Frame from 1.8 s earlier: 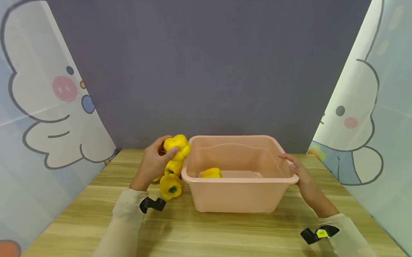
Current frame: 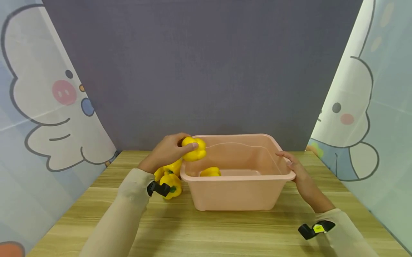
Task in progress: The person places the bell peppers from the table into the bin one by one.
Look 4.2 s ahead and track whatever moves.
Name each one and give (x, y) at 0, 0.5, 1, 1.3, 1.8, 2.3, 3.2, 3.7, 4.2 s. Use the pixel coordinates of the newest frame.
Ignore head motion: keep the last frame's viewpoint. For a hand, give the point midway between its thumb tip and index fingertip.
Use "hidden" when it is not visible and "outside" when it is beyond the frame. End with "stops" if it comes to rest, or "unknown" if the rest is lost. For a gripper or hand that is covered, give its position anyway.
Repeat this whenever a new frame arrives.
yellow bell pepper: (194, 148) (198, 149) (201, 150) (204, 150) (211, 150) (218, 149) (230, 151) (235, 151) (241, 151)
left hand: (195, 144) (200, 144) (204, 145) (207, 147) (211, 147) (221, 147) (233, 150) (238, 150) (244, 149)

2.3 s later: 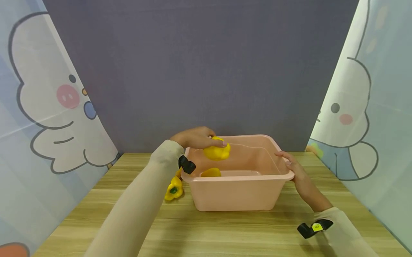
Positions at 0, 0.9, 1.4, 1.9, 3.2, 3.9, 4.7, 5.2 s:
yellow bell pepper: (217, 149) (228, 151) (233, 151) (239, 151) (252, 175) stops
left hand: (220, 148) (232, 150) (237, 150) (243, 149) (252, 145) (232, 141) (203, 142) (193, 146)

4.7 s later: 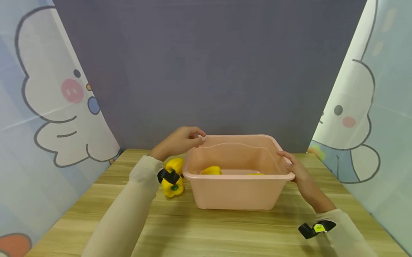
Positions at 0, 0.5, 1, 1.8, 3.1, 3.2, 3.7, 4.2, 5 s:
left hand: (205, 140) (196, 143) (188, 147) (177, 152) (171, 165) (170, 166) (170, 173) (169, 177) (172, 180)

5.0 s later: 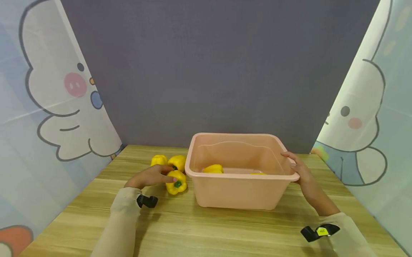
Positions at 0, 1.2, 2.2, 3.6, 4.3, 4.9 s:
yellow bell pepper: (176, 182) (178, 182) (179, 179) (177, 166) (176, 162) (174, 160)
left hand: (173, 178) (175, 180) (178, 174) (175, 162) (172, 157) (169, 155)

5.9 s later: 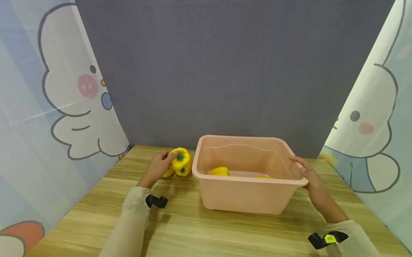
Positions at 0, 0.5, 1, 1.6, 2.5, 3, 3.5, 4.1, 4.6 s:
yellow bell pepper: (180, 158) (179, 155) (179, 152) (179, 150) (183, 146) (189, 142) (196, 140) (201, 138) (207, 141)
left hand: (174, 153) (172, 151) (171, 149) (171, 147) (174, 144) (182, 139) (191, 135) (197, 133) (205, 134)

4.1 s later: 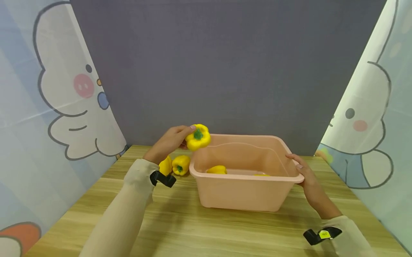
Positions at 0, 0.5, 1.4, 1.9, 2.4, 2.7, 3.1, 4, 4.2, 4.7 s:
yellow bell pepper: (198, 137) (205, 139) (214, 143) (220, 148) (225, 151) (231, 148) (234, 147) (243, 150) stops
left hand: (194, 132) (203, 133) (216, 138) (224, 143) (230, 143) (235, 142) (238, 142) (247, 145) stops

